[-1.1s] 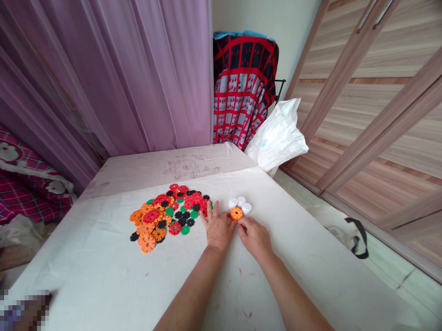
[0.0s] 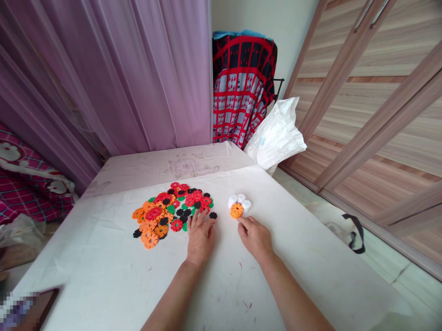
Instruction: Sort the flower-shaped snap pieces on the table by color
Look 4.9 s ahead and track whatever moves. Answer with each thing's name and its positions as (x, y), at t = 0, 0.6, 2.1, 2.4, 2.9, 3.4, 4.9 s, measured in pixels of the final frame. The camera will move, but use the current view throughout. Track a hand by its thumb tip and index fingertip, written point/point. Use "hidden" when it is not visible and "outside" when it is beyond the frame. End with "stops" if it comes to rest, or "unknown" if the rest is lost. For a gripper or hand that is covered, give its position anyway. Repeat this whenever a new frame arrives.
orange flower snap piece: hidden hidden hidden (165, 228) (171, 231) (181, 241) hidden
orange flower snap piece: hidden hidden (160, 251) (160, 251) (160, 251) (160, 251) (183, 240)
left hand: (209, 226)/(216, 223) (192, 235)/(199, 230) (150, 241)/(161, 233) (138, 237)/(148, 227) (141, 236)/(149, 229) (138, 247)/(146, 239) (133, 244)/(139, 234)
right hand: (242, 224)/(237, 222) (238, 224)/(232, 220) (184, 224)/(180, 220) (164, 235)/(161, 224) (171, 237)/(169, 226) (183, 244)/(178, 240) (185, 242)/(182, 236)

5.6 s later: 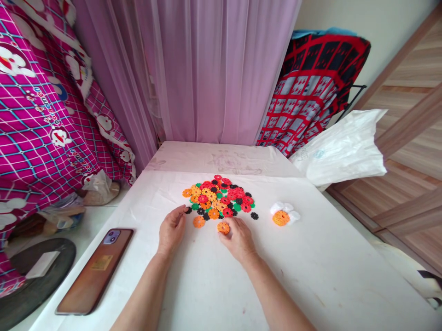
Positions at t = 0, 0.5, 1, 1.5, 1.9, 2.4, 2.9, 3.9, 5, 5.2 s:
orange flower snap piece: (213, 213) (213, 213) (213, 213) (213, 213) (214, 214) (225, 221) (223, 227) stops
right hand: (223, 230)/(222, 223) (224, 232)/(221, 223) (222, 231)/(221, 222) (231, 216)/(228, 212) (215, 217)/(214, 210) (225, 224)/(229, 215) (226, 232)/(225, 222) (225, 208)/(224, 205) (229, 224)/(229, 212) (229, 233)/(228, 218)

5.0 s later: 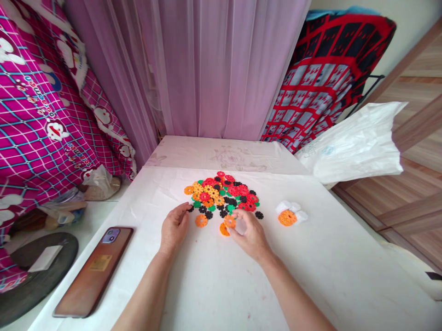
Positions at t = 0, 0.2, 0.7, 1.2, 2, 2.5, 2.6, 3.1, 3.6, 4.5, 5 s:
orange flower snap piece: (230, 222) (229, 226) (226, 227) (226, 228) (225, 229) (224, 230) hidden hidden hidden hidden hidden
orange flower snap piece: (201, 221) (201, 221) (201, 221) (201, 221) (203, 221) (229, 226) (227, 225) (226, 227) stops
orange flower snap piece: hidden hidden hidden hidden hidden hidden hidden hidden hidden (220, 199) (230, 226)
left hand: (186, 213)/(191, 207) (186, 213)/(191, 208) (186, 213)/(191, 207) (184, 212)/(189, 207) (178, 208)/(181, 202) stops
right hand: (233, 224)/(233, 211) (233, 233)/(232, 218) (232, 234)/(228, 217) (230, 229)/(227, 219) (204, 223)/(200, 212) (233, 230)/(231, 220) (230, 231)/(228, 220) (230, 233)/(225, 218) (231, 223)/(227, 214) (218, 203)/(220, 196) (232, 233)/(229, 222)

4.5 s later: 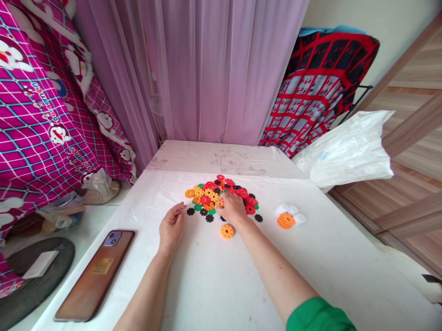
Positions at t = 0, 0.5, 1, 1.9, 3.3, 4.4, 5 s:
orange flower snap piece: (220, 202) (230, 229) (227, 229) (226, 230) (227, 230) hidden hidden
orange flower snap piece: hidden hidden hidden hidden (214, 198) (228, 229) (227, 229)
right hand: (218, 206)/(220, 200) (232, 235)/(229, 225) (231, 236)/(226, 225) (232, 238)/(229, 230) (217, 204)/(211, 196) (231, 235)/(226, 219) (227, 236)/(218, 221)

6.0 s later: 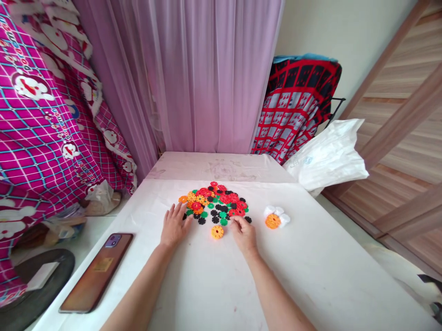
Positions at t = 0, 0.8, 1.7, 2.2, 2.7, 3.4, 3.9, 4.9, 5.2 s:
orange flower snap piece: hidden hidden hidden hidden hidden (232, 208) (229, 206) (218, 234) (218, 233)
left hand: (190, 215)/(186, 205) (214, 202)/(215, 194) (209, 196)/(207, 196) (218, 199)/(218, 193) (176, 212)/(180, 205) (179, 211)/(181, 204) stops
right hand: (233, 222)/(229, 221) (234, 219)/(230, 221) (233, 219)/(228, 220) (232, 218)/(228, 218) (227, 210)/(221, 207) (232, 209)/(233, 207) (228, 209)/(230, 203) (220, 236)/(216, 231) (219, 236)/(217, 230)

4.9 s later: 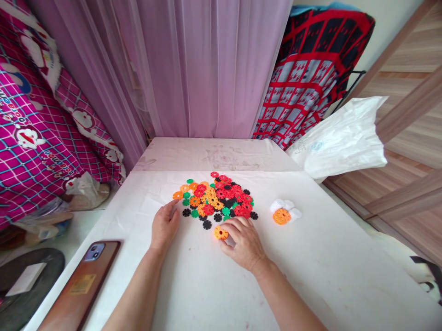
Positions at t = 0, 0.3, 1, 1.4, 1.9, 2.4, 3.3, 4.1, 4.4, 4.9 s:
orange flower snap piece: hidden hidden (223, 200) (223, 204) (222, 207) (222, 205) (221, 231) stops
orange flower snap piece: hidden hidden hidden hidden hidden hidden hidden hidden (204, 208) (214, 206)
right hand: (223, 237)/(219, 231) (223, 237)/(220, 230) (221, 204)/(221, 203) (220, 206)/(218, 204) (220, 211)/(222, 205) (222, 212)/(222, 200) (225, 238)/(218, 222) (218, 211)/(215, 211) (205, 213)/(199, 207) (217, 214)/(210, 202)

